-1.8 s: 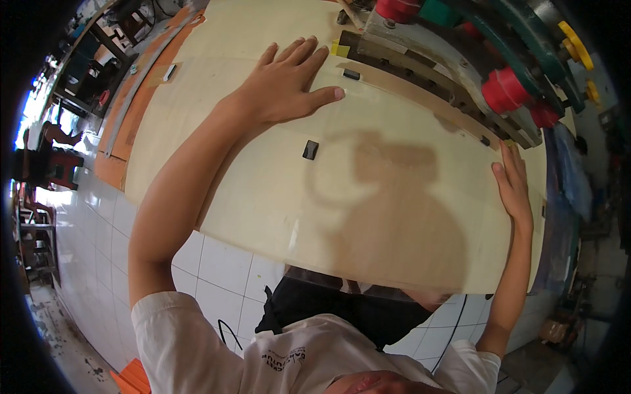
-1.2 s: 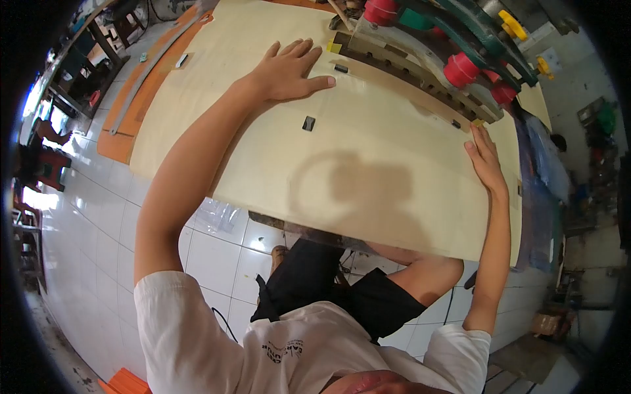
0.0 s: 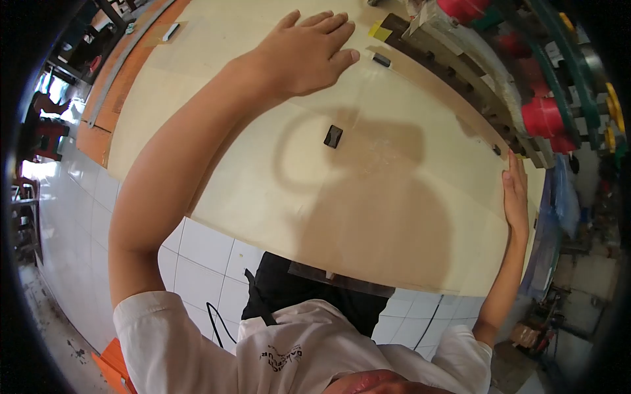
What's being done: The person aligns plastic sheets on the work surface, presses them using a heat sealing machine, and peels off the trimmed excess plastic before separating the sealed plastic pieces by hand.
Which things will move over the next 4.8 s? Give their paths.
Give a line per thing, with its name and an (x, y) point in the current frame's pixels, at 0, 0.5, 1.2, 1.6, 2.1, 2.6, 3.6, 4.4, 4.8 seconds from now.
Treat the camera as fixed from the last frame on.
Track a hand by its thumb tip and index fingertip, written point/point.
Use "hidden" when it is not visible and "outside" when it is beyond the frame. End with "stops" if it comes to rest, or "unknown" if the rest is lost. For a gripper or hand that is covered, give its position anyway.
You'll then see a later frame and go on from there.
clear plastic sheet: (389, 177) (383, 179) (383, 179) (377, 182) (375, 174) (380, 170) (417, 192) (410, 190) (411, 191)
left hand: (351, 53)/(346, 20) (353, 51)/(343, 18) (350, 49)/(342, 18) (357, 50)/(350, 18) (349, 52)/(349, 19) (346, 49)/(346, 19) (339, 47)/(331, 32) (340, 48)/(341, 26) (343, 49)/(345, 21)

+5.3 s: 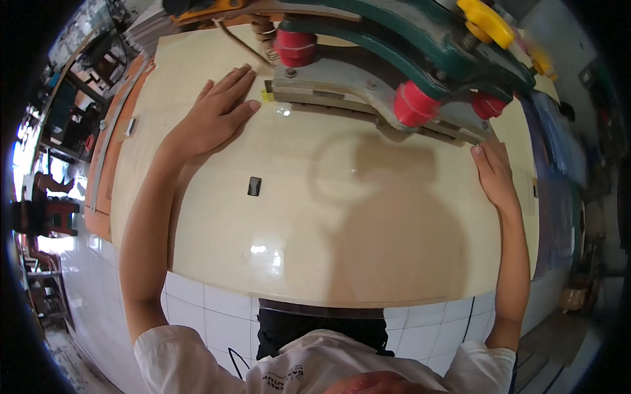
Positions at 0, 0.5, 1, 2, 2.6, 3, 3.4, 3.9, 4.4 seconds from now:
clear plastic sheet: (340, 202) (333, 204) (336, 202) (350, 209) (360, 212) (352, 209) (359, 210) (355, 210) hidden
right hand: (476, 148)/(477, 129) (477, 148)/(478, 146) (476, 148)/(477, 132) (477, 149)/(479, 127) (476, 148)/(478, 124) unknown

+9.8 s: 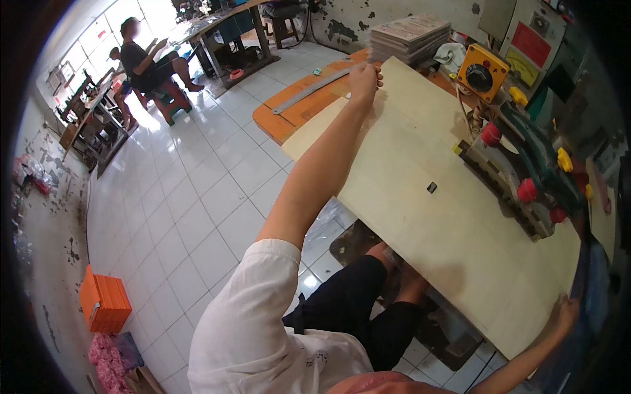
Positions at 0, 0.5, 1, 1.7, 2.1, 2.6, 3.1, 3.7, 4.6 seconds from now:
clear plastic sheet: (449, 231) (455, 231) (457, 239) (473, 256) (477, 254) (457, 252) (457, 252) (462, 244) (537, 205)
left hand: (371, 67)/(380, 72) (403, 84)/(406, 89) (416, 107)/(415, 105) (429, 125)/(430, 120) (436, 147)/(438, 138) (436, 150)/(440, 142) (435, 153)/(440, 140) (435, 153)/(439, 139) (505, 69)/(494, 69)
right hand: (565, 295)/(566, 303) (556, 304)/(562, 304) (553, 294)/(559, 291) (513, 382)/(519, 383) unknown

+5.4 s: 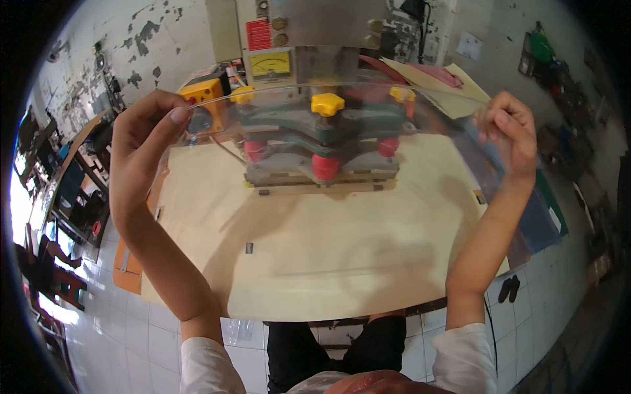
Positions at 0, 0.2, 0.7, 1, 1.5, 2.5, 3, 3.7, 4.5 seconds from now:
clear plastic sheet: (335, 182) (337, 185) (336, 179) (328, 169) (328, 175) (337, 187) (339, 191) (334, 186) (349, 225)
left hand: (184, 111)/(186, 116) (180, 111)/(181, 115) (181, 109)/(182, 116) (196, 113)/(196, 118) (207, 109)/(213, 115) (200, 105)/(202, 113) (201, 106)/(204, 113) (204, 114)/(206, 112) (306, 186)/(302, 157)
right hand: (502, 114)/(491, 121) (491, 117)/(481, 122) (471, 111)/(466, 113) (464, 104)/(459, 104) (483, 101)/(475, 100) (495, 111)/(484, 113) (491, 109)/(478, 108) (473, 115)/(462, 114) (383, 215)/(346, 211)

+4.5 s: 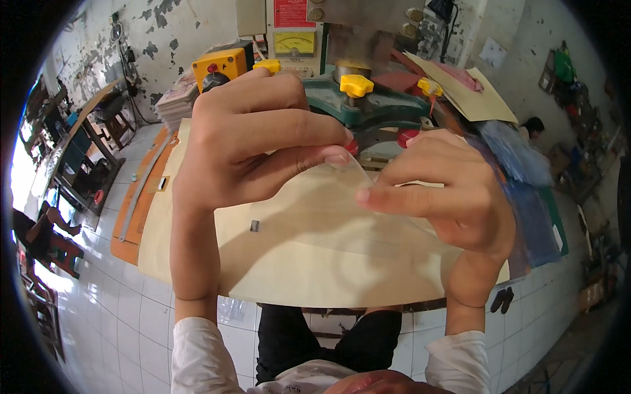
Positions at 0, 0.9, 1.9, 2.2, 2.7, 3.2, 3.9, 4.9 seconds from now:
clear plastic sheet: (365, 212) (434, 142) (455, 176) (444, 183) (445, 201) (437, 219) (442, 254) (431, 210)
left hand: (334, 164)/(335, 132) (306, 133)/(317, 61) (350, 182)/(370, 139) (385, 225)/(418, 156) (401, 258)/(420, 193) (390, 248)/(409, 176) (338, 117)/(349, 52) (348, 194)/(342, 181)
right hand: (408, 205)/(373, 195) (535, 112)/(534, 105) (513, 102)/(516, 96) (489, 114)/(496, 107) (479, 133)/(484, 132) (499, 144)/(506, 143) (508, 154)/(506, 156) (485, 133)/(484, 142)

